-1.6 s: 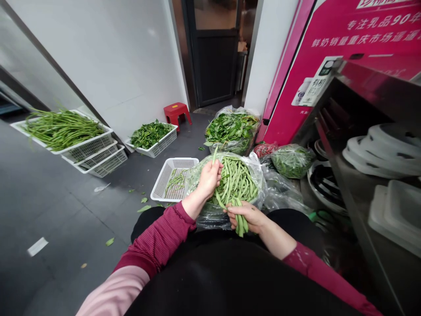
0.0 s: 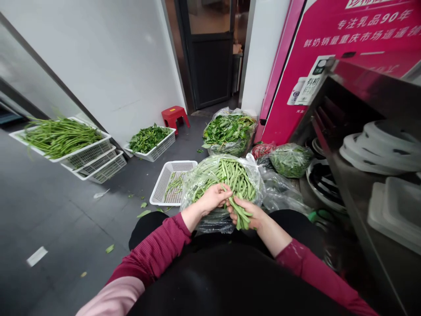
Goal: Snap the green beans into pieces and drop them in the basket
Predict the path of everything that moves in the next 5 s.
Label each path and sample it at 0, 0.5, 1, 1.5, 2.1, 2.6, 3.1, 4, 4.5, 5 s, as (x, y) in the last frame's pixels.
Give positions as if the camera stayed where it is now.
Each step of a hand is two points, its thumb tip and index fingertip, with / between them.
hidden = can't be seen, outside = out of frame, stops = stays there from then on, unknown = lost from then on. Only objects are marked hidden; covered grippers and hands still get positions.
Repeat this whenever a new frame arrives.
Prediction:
bunch of green bean pieces: (240, 215) (243, 218) (244, 226) (200, 174) hidden hidden hidden hidden hidden hidden
long green bean: hidden hidden hidden hidden hidden hidden (264, 160) (241, 174) (228, 182) (229, 192)
left hand: (234, 191)/(230, 192) (227, 185)/(227, 186) (221, 210)/(221, 212) (225, 210)/(225, 207) (230, 199)/(228, 201) (233, 192)/(227, 198) (225, 186)/(227, 187) (226, 202)/(222, 207) (229, 180)/(239, 179) (210, 169)/(210, 173)
right hand: (232, 198)/(229, 203) (234, 201)/(233, 205) (232, 211)/(231, 214) (195, 164)/(196, 165) (242, 174)/(241, 175) (241, 193)/(238, 187) (251, 167)/(247, 170) unknown

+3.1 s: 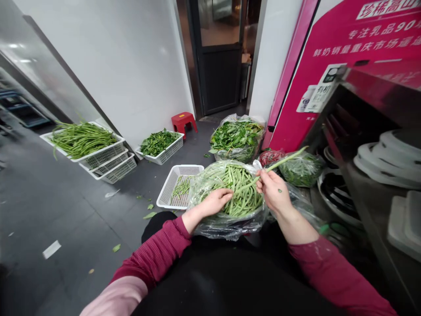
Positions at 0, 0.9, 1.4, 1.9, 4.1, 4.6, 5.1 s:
long green bean: (273, 167) (249, 180) (236, 187) (236, 197) hidden (246, 226) hidden
left hand: (233, 191)/(234, 192) (233, 207)/(229, 212) (237, 185)/(246, 184) (218, 173)/(218, 178) unknown

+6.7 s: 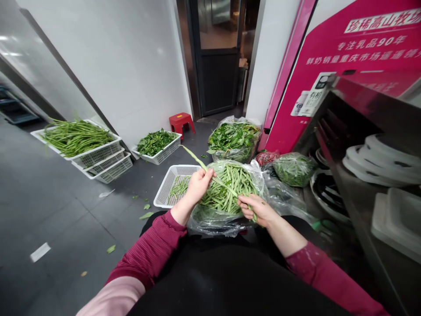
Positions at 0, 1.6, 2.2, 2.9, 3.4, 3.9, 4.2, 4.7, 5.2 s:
bunch of green bean pieces: (253, 215) hidden (242, 222) (249, 234) (256, 217) (245, 209) (244, 207) (243, 198) (253, 215)
long green bean: (216, 178) (229, 207) (229, 205) hidden hidden hidden hidden hidden hidden
long green bean: hidden hidden hidden hidden hidden hidden hidden (242, 179) (236, 196)
left hand: (215, 170)/(216, 177) (234, 203)/(233, 207) (219, 183)/(218, 188) (235, 219)/(234, 223) (234, 200)/(231, 197) (237, 186)/(232, 189) (234, 193)/(233, 199) (230, 217)/(231, 219) (227, 176)/(230, 186)

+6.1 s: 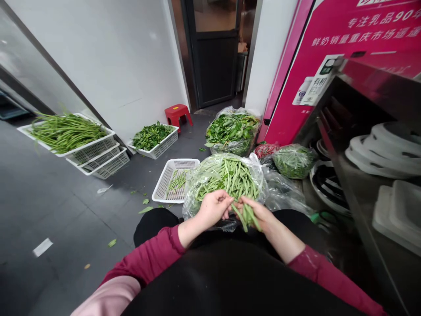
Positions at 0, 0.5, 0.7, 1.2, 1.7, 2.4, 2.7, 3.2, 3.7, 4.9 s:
bunch of green bean pieces: (247, 216) (244, 223) (253, 209) (239, 206) (241, 221) (244, 220) (242, 219) (245, 218) (245, 226) (240, 209)
left hand: (233, 201)/(232, 207) (225, 193)/(225, 191) (233, 192)/(228, 192) (238, 217)/(237, 219) (226, 177)/(226, 187) (242, 202)/(239, 205) (238, 199)/(235, 199) (233, 199)/(228, 200) (233, 207)/(235, 211) (231, 204)/(227, 205)
right hand: (242, 197)/(243, 200) (235, 204)/(235, 206) (246, 197)/(247, 196) (232, 192)/(234, 195) (232, 217)/(229, 216) (236, 202)/(237, 206) (235, 203)/(233, 206) (240, 200)/(242, 204) (236, 212)/(234, 214) (235, 197)/(235, 196)

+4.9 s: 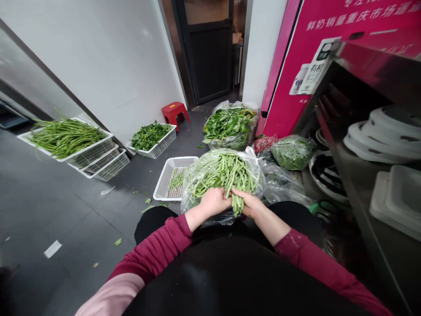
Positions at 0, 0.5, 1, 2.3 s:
bunch of green bean pieces: (237, 203) (234, 192) hidden (235, 215)
left hand: (228, 199)/(225, 200) (227, 200)/(225, 205) (217, 182)/(210, 191) (215, 182)/(218, 183)
right hand: (232, 191)/(233, 190) (232, 181)/(234, 178) unknown

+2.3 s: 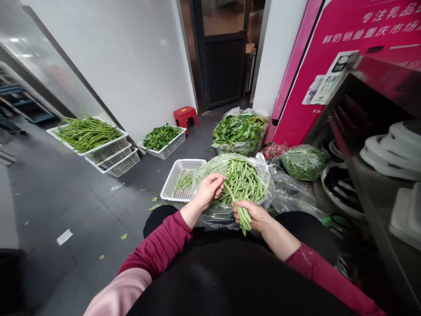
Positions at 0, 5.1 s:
left hand: (226, 183)/(228, 185) (212, 169)/(212, 167)
right hand: (235, 203)/(233, 205) (240, 190)/(239, 188)

